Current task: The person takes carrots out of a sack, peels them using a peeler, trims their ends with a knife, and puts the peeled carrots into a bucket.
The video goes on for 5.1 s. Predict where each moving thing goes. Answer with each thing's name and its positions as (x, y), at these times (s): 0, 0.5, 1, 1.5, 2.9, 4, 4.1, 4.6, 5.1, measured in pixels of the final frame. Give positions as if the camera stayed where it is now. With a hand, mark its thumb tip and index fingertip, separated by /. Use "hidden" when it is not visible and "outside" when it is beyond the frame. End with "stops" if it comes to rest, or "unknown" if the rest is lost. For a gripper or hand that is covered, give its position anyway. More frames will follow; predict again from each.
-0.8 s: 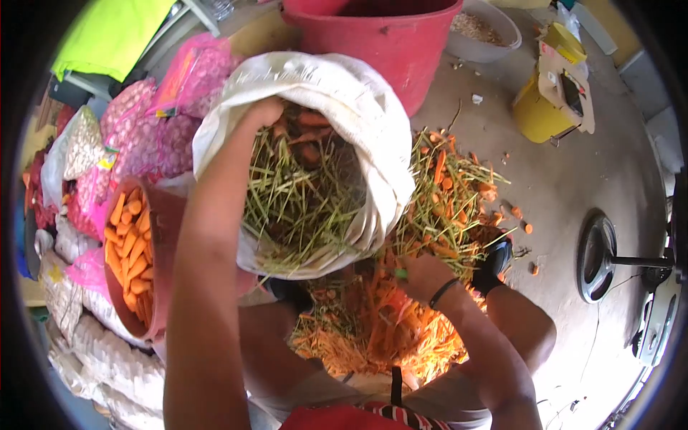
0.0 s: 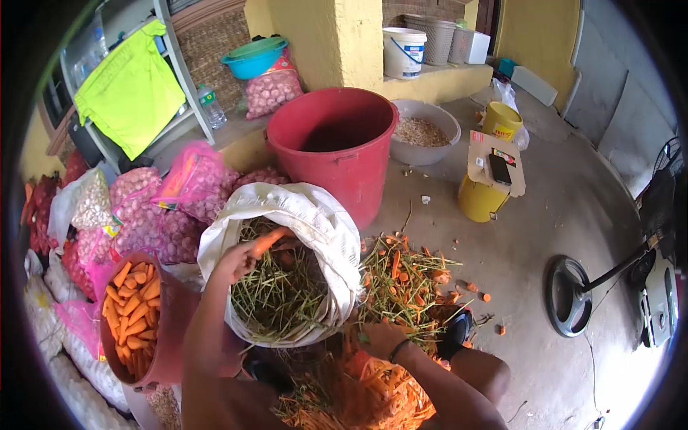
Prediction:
carrot: (268, 242) (322, 341) (350, 339) (340, 350) (333, 347) (323, 351) (324, 353) (329, 358) (325, 352)
red-orange peeler: (358, 363) (359, 359) (377, 348) (368, 330) (355, 347) (357, 337) (342, 356) (372, 319) (362, 335)
green-handled knife: (362, 336) (373, 335) (383, 328) (397, 319) (381, 343) (386, 328) (366, 349) (401, 310) (391, 325)
left hand: (252, 243)/(257, 247) (327, 333)/(331, 325) (355, 331)/(359, 324) (345, 331)/(357, 323) (336, 324)/(347, 318) (323, 330)/(338, 327) (325, 330)/(342, 330) (332, 336)/(343, 332) (325, 328)/(337, 324)
right hand: (362, 342)/(365, 330) (366, 341)/(370, 330) (378, 335)/(386, 316) (368, 329)/(387, 303) (353, 352)/(371, 322) (353, 342)/(377, 312) (340, 359)/(357, 330) (367, 321)/(397, 295) (357, 340)/(381, 308)

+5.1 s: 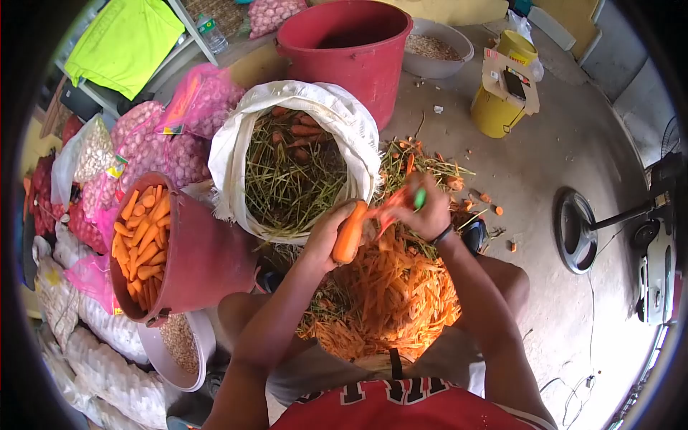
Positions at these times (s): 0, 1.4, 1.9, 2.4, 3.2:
carrot: (349, 232) (338, 198) (352, 201) (374, 222) hidden
red-orange peeler: (389, 209) (397, 215) (366, 228) (396, 241) (389, 254)
green-handled knife: (419, 198) (407, 196) (386, 210) (389, 219) (392, 230)
left hand: (350, 204)/(361, 202) (325, 202)/(329, 169) (366, 207)/(359, 196) (384, 229)/(378, 213) (263, 143)/(265, 143)
right hand: (384, 213)/(408, 180) (407, 198)/(406, 189) (381, 211)/(381, 204) (400, 222)/(405, 220) (397, 235)/(402, 233)

